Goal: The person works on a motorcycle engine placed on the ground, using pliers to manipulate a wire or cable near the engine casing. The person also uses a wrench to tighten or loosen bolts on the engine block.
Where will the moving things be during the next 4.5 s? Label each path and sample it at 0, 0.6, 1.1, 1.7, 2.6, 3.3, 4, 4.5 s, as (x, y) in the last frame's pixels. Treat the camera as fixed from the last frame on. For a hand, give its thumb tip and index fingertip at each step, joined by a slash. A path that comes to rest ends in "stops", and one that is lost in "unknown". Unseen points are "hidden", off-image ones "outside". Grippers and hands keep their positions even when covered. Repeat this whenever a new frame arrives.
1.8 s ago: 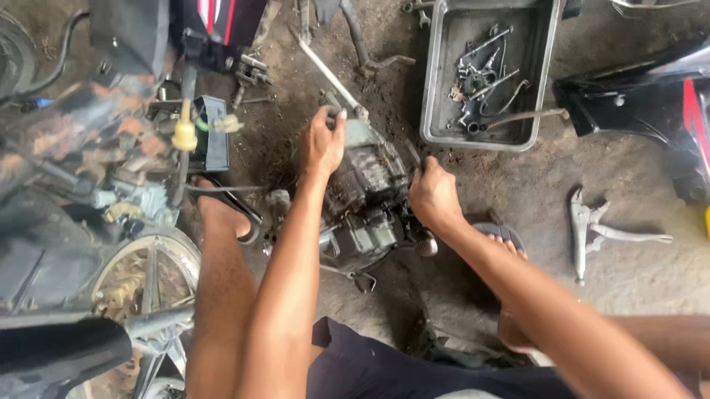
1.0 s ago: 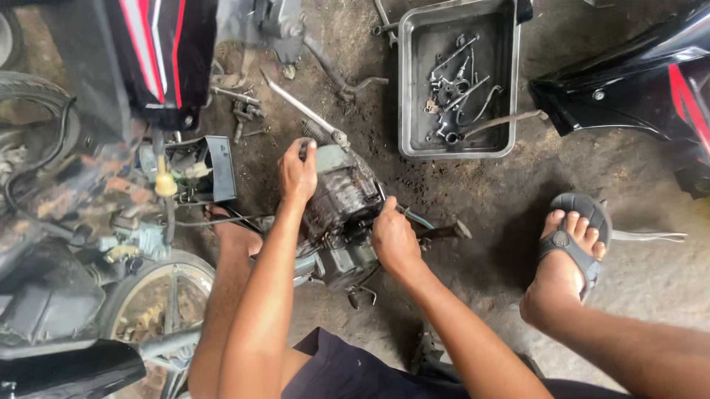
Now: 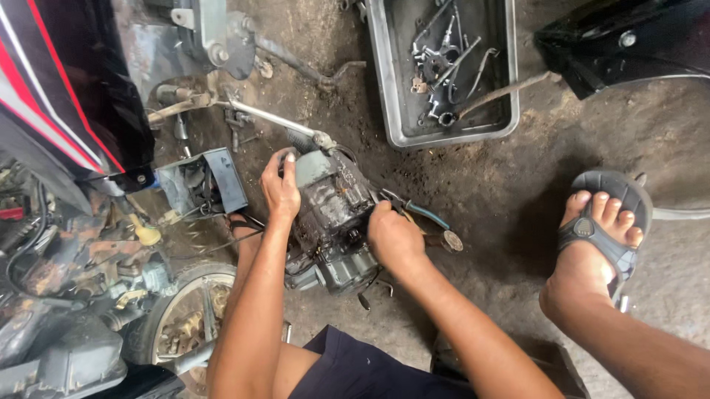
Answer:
thin metal scraping tool: (375, 199) (372, 191) (370, 203) (374, 199) (380, 200) hidden hidden (404, 198)
right hand: (381, 222)/(383, 219) (377, 223)/(383, 212) (380, 226)/(383, 220) (378, 222)/(386, 213) (388, 220)/(394, 212) (381, 231)/(392, 223) (394, 207)/(406, 205) (408, 209)/(412, 217)

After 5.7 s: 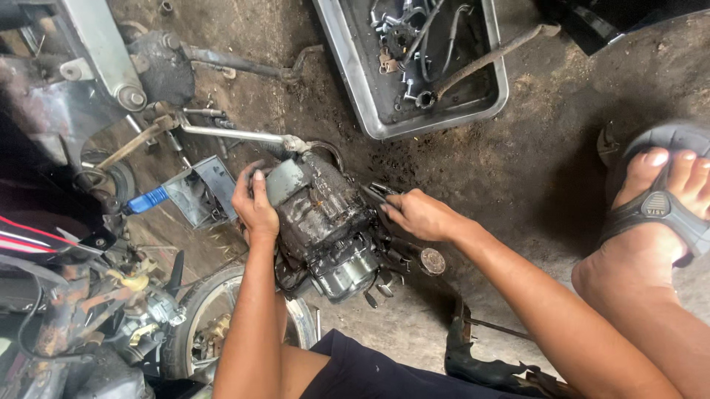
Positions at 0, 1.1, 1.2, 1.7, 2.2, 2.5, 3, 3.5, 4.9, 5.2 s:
thin metal scraping tool: (377, 197) (389, 215) (391, 220) (393, 219) (393, 219) (387, 227) (376, 211) (375, 206) (373, 210) (368, 210)
greasy motorcycle engine: (323, 223) (324, 221) (324, 225) (326, 222) (324, 224) (324, 228) (327, 225) (319, 230) (315, 234) (315, 235)
left hand: (259, 171)/(260, 161) (257, 172)/(260, 162) (257, 172)/(260, 162) (256, 173)/(260, 162) (257, 174)/(260, 164) (255, 174)/(259, 163) (257, 175)/(261, 164) (253, 179)/(257, 167) stops
right hand: (387, 215)/(400, 227) (404, 232)/(417, 240) (408, 232)/(420, 243) (406, 239)/(423, 241) (404, 234)/(425, 240) (402, 234)/(413, 238) (405, 214)/(416, 211) (392, 208)/(399, 206) (391, 220)/(401, 214) (389, 230)/(386, 222)

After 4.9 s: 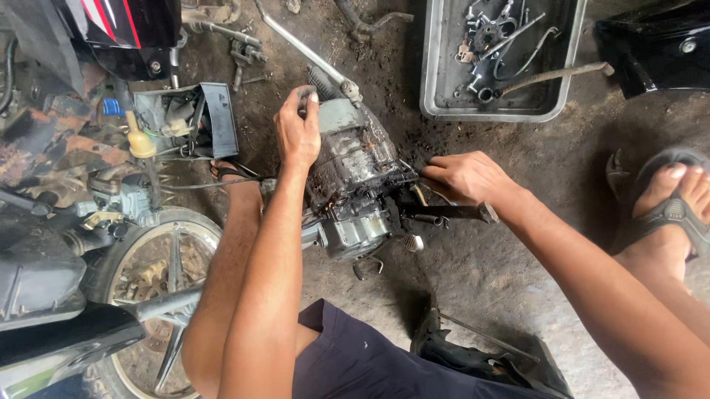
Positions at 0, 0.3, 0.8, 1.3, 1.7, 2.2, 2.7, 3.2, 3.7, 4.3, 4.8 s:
thin metal scraping tool: (413, 170) (408, 169) (411, 169) (412, 167) (414, 169) (412, 167) (417, 163) (409, 167) (407, 166) (423, 171) (434, 175)
right hand: (429, 183)/(439, 180) (424, 192)/(421, 185) (426, 178)/(432, 182) (429, 169)/(426, 169) (433, 171)/(434, 172) (428, 164)/(427, 164) (416, 173)/(422, 175) (412, 178)/(422, 174) (417, 169)/(432, 176) (434, 169)/(445, 170) (444, 192)/(445, 185)

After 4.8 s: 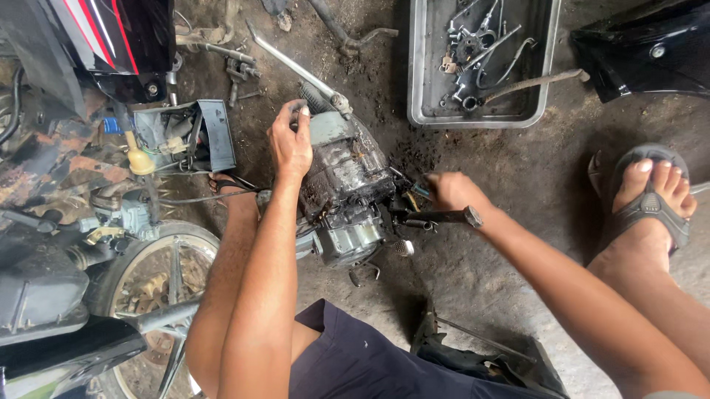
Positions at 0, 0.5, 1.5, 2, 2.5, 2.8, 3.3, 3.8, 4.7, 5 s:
thin metal scraping tool: (424, 181) (443, 186) (385, 196) (391, 188) (387, 197) hidden hidden hidden hidden (403, 167)
right hand: (434, 197)/(435, 191) (449, 205)/(443, 179) (402, 203)/(404, 210) (403, 193)/(401, 202) (401, 205)/(392, 205) (407, 199)/(409, 203) (416, 175)/(407, 175) (405, 171)/(411, 175) (412, 167)/(407, 166) (415, 168)/(410, 165)

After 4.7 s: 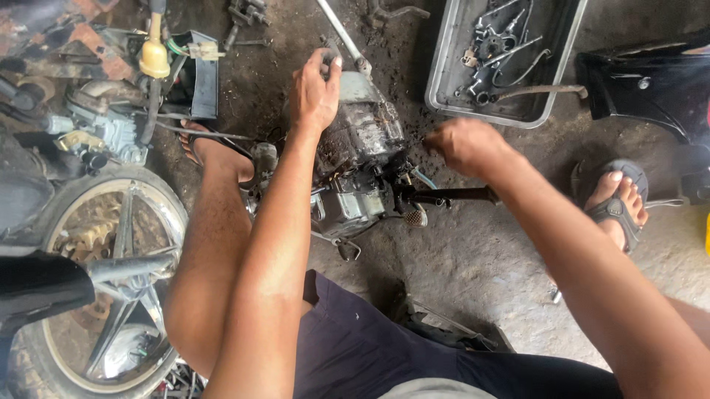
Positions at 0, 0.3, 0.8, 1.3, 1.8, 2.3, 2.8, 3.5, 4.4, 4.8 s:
thin metal scraping tool: hidden (424, 141) (432, 147) (426, 148) (408, 156) (432, 160) (413, 166) (414, 161) (415, 178) (419, 172)
right hand: (435, 142)/(427, 142) (437, 143)/(429, 142) (430, 151)/(427, 144) (433, 161)/(431, 165) (413, 176)/(418, 178) (445, 176)/(446, 171) (416, 176)/(419, 172) (411, 169)/(414, 176) (421, 184)/(421, 193) (425, 180)/(422, 184)

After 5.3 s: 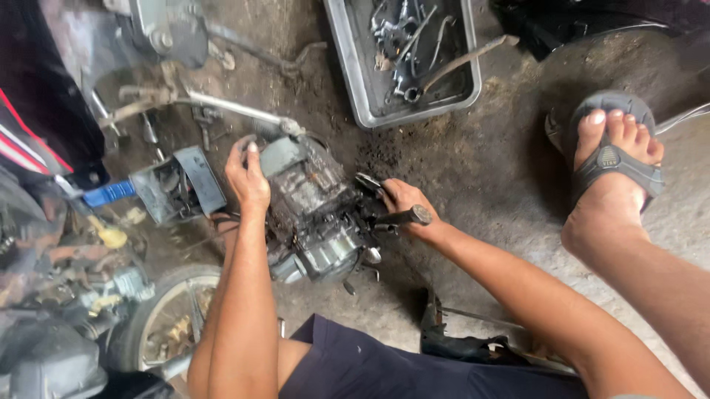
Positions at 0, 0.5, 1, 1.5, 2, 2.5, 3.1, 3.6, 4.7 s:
thin metal scraping tool: (374, 183) (355, 169) (338, 157) (337, 150) (340, 159) (338, 153) (349, 162) stops
right hand: (382, 194)/(385, 193) (369, 179)/(373, 179) (354, 169)/(355, 168) (358, 165)/(355, 162) (357, 173)/(354, 168) (353, 172)/(354, 173) (356, 176)/(359, 178) (357, 179)/(359, 185) (361, 173)/(362, 175)

